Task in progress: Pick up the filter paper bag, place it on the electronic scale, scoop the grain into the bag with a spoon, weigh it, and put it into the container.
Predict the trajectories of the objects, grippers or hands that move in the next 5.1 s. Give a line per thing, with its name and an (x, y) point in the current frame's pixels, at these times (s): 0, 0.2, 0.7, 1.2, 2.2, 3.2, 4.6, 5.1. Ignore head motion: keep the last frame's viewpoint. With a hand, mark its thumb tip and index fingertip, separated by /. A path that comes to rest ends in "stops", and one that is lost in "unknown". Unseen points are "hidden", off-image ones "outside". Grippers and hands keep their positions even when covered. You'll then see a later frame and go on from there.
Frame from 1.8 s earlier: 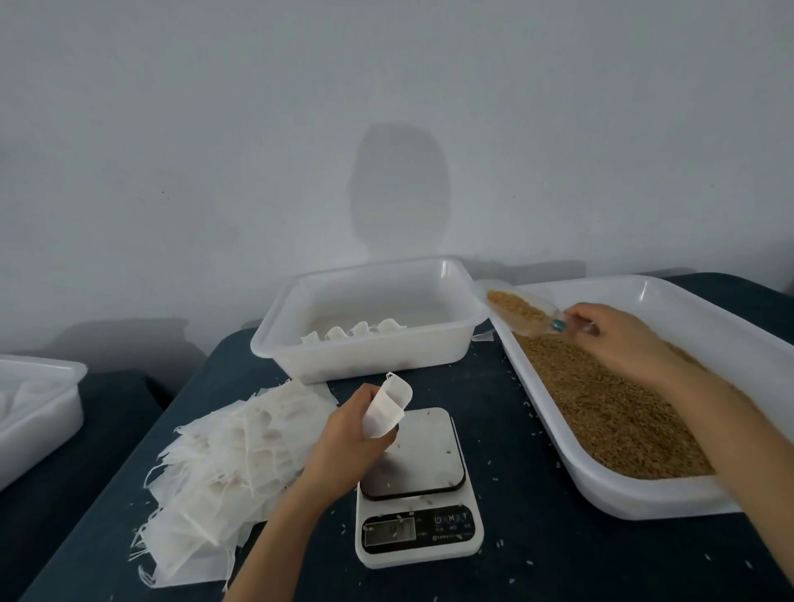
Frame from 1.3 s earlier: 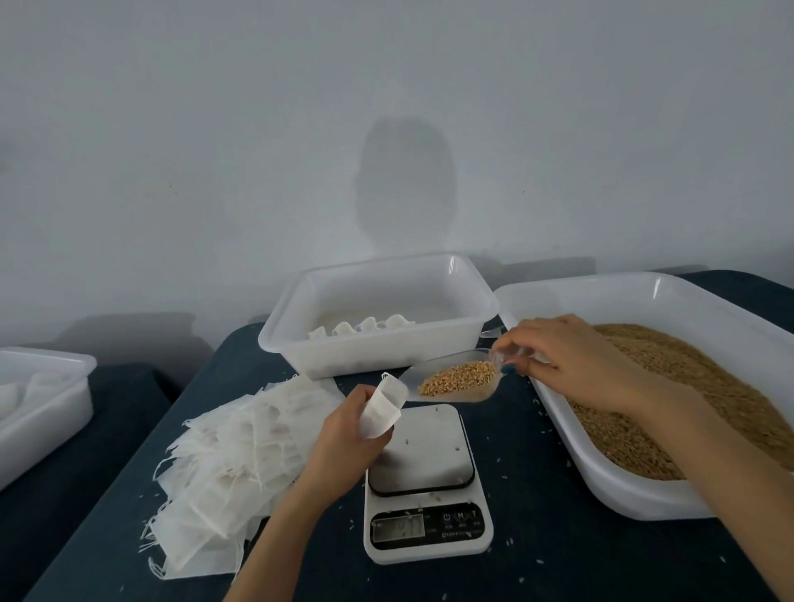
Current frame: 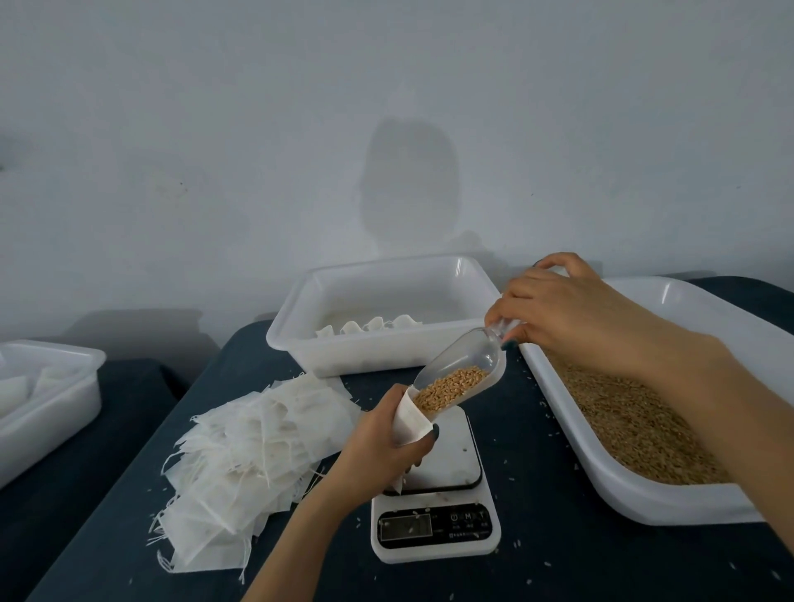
clear plastic scoop: (478, 357) (477, 358) (530, 326) (594, 383) (602, 388) stops
white filter paper bag: (411, 425) (409, 423) (386, 421) (426, 424) (409, 434) (443, 292) (417, 321) (417, 321)
white filter paper bag: hidden hidden hidden hidden hidden hidden (313, 384) (402, 384)
left hand: (438, 428)/(427, 401) (436, 423)/(427, 399) (391, 386)/(397, 396) (412, 392)/(420, 393) (352, 395)/(356, 394) (430, 300)/(437, 284) (306, 371)/(309, 371) (415, 379)/(411, 375)
right hand: (501, 337)/(487, 324) (504, 338)/(488, 327) (552, 339)/(541, 334) (597, 386)/(630, 397) (494, 425)/(504, 433) (491, 430)/(499, 440) (488, 430)/(498, 442) (420, 392)/(421, 392)

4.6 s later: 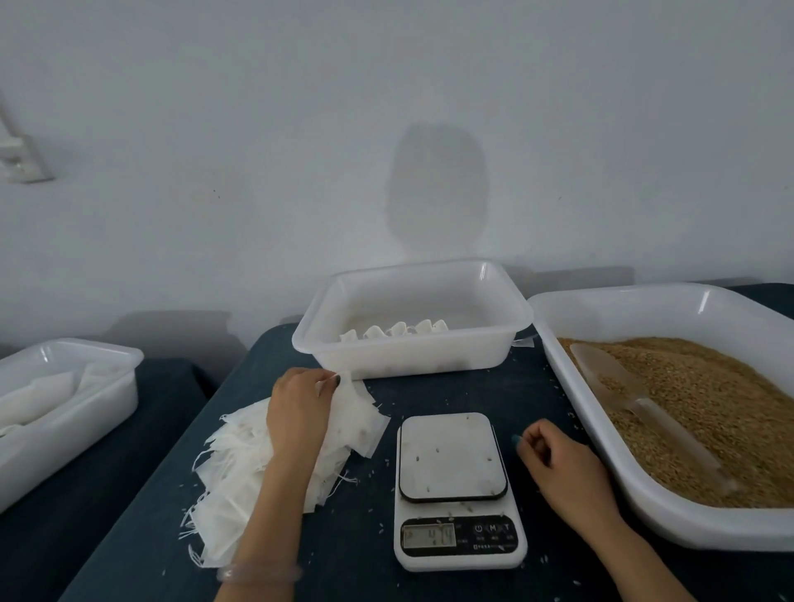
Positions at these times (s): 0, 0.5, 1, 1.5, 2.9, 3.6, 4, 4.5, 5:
clear plastic scoop: (634, 398) (634, 398) (634, 398) (634, 398) (630, 395) (619, 341) (601, 363) (587, 324) (504, 373)
white filter paper bag: (337, 387) (426, 391) (455, 395) (441, 414) (418, 419) (420, 422) (430, 423) (423, 419) (414, 417)
left hand: (331, 375)/(333, 374) (439, 385)/(435, 381) (457, 415)/(450, 394) (447, 413)/(430, 404) (445, 437)/(426, 409) (438, 439)/(424, 421) (451, 438)/(441, 416) (436, 431)/(430, 415) (423, 433)/(420, 414)
right hand: (513, 440)/(524, 453) (444, 400)/(445, 399) (473, 379)/(477, 375) (453, 435)/(450, 411) (636, 399)/(672, 410) (649, 366)/(645, 353) (620, 366)/(625, 388) (621, 338)/(625, 348) (541, 367)/(521, 348)

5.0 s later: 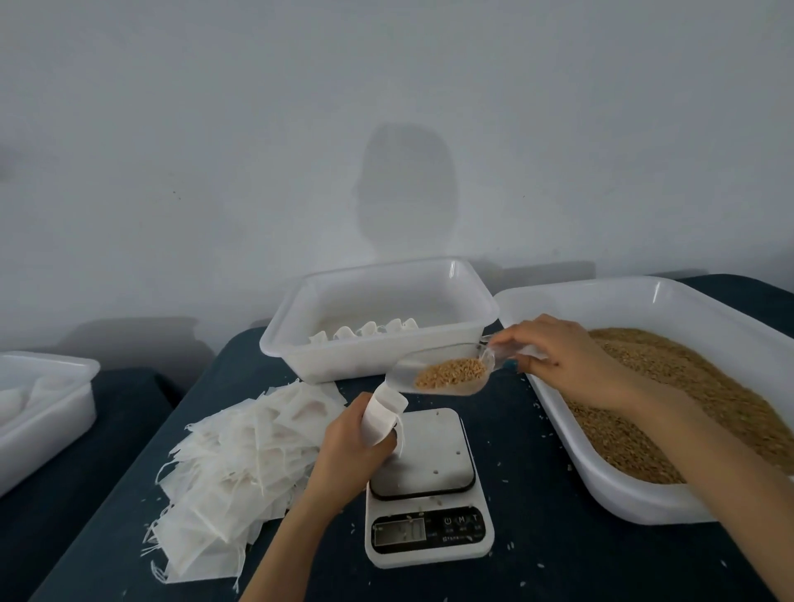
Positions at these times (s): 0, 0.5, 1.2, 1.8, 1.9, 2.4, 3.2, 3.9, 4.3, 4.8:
clear plastic scoop: (469, 367) (462, 367) (456, 362) (474, 366) (492, 343) (577, 363) (591, 389) stops
white filter paper bag: (383, 416) (398, 423) (398, 435) (387, 430) (378, 432) (414, 424) (402, 432) (410, 438) (433, 322) hidden
left hand: (393, 430)/(389, 412) (413, 438)/(409, 412) (427, 441)/(416, 417) (406, 422)/(413, 417) (390, 410)/(406, 417) (403, 396)/(426, 384) (353, 402)/(360, 395) (388, 418)/(401, 408) (402, 318)/(432, 308) (444, 324)/(424, 341)
right hand: (505, 360)/(485, 343) (493, 343)/(466, 332) (489, 339)/(461, 326) (512, 362)/(488, 349) (523, 351)/(504, 336) (593, 366)/(608, 383) (467, 389)/(471, 380) (482, 426)/(491, 429) (482, 428)/(491, 432) (479, 433)/(488, 434)

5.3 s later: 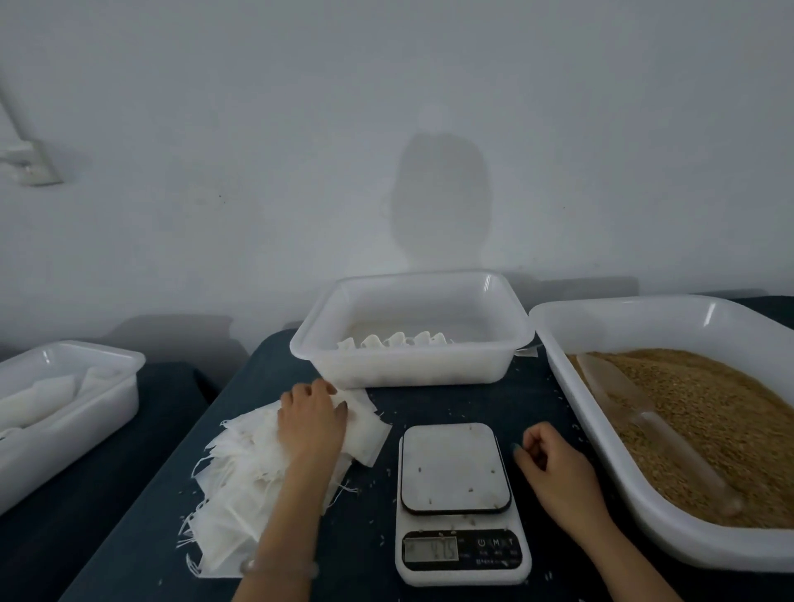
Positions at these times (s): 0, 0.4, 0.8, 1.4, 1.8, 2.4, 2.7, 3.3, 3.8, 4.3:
white filter paper bag: hidden hidden hidden (344, 411) (352, 420) (355, 409) (393, 412) (447, 427) (447, 417) (450, 419)
left hand: (337, 400)/(327, 387) (346, 393)/(340, 381) (372, 432)/(365, 411) (340, 409)/(330, 400) (339, 401)/(333, 403) (344, 403)/(342, 399) (395, 397)/(393, 397) (461, 423)/(444, 414) (475, 437)/(465, 405) (476, 441)/(467, 407)
right hand: (513, 452)/(524, 456) (515, 453)/(524, 456) (514, 452)/(523, 455) (513, 453)/(521, 455) (511, 453)/(521, 455) (510, 452)/(520, 454) (489, 439)/(501, 442) (458, 443)/(463, 420) (452, 427)/(457, 412) (479, 399)/(462, 380)

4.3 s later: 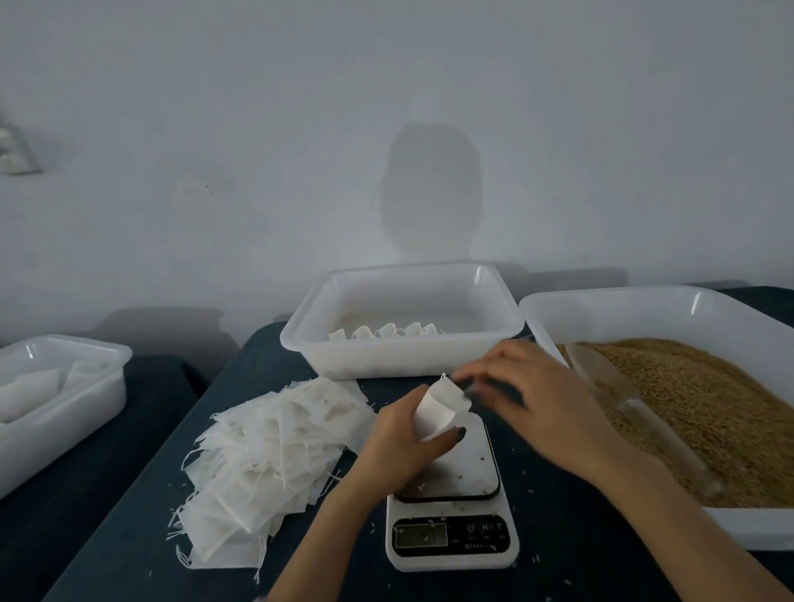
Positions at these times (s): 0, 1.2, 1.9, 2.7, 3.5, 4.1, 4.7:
clear plastic scoop: (625, 401) (616, 347) (601, 344) (512, 366) (509, 358) (514, 349) (565, 332)
white filter paper bag: (439, 408) (413, 395) (428, 389) (428, 400) (447, 418) (441, 415) (399, 386)
left hand: (465, 429)/(456, 396) (433, 407)/(422, 389) (450, 401)/(437, 388) (445, 417)/(435, 389) (477, 431)/(463, 402) (470, 425)/(454, 403) (418, 368)/(418, 384)
right hand: (468, 388)/(451, 369) (653, 376)/(648, 362) (620, 352)/(639, 373) (561, 358)/(539, 338) (540, 324)/(513, 311) (557, 321)/(533, 307) (599, 346)/(585, 334)

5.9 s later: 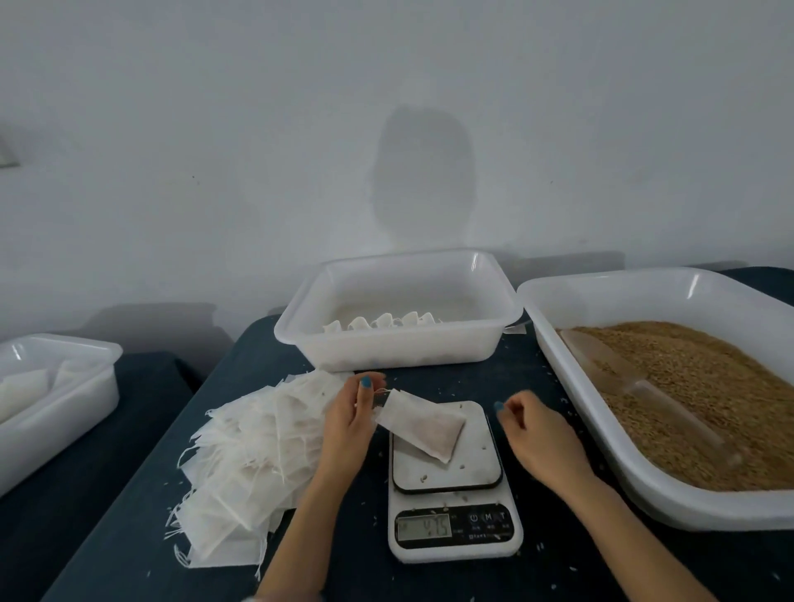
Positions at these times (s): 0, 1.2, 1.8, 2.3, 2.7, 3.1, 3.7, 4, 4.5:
white filter paper bag: (422, 425) (517, 385) (469, 317) stops
white filter paper bag: hidden hidden hidden hidden (333, 384) (342, 392) (409, 404) (412, 421) (433, 394)
left hand: (366, 379)/(385, 378) (526, 359)/(523, 355) (455, 310)/(462, 316) (335, 378)/(333, 363) (326, 385)/(322, 375) (328, 386)/(325, 382) (425, 392)/(398, 386) (444, 393)/(415, 385) (468, 413)/(459, 380)
right hand: (495, 406)/(502, 412) (523, 412)/(523, 416) (514, 410)/(516, 416) (511, 409)/(515, 419) (512, 411)/(516, 420) (511, 412)/(514, 420) (430, 418)/(423, 389) (439, 424)/(440, 398) (442, 388)/(435, 379)

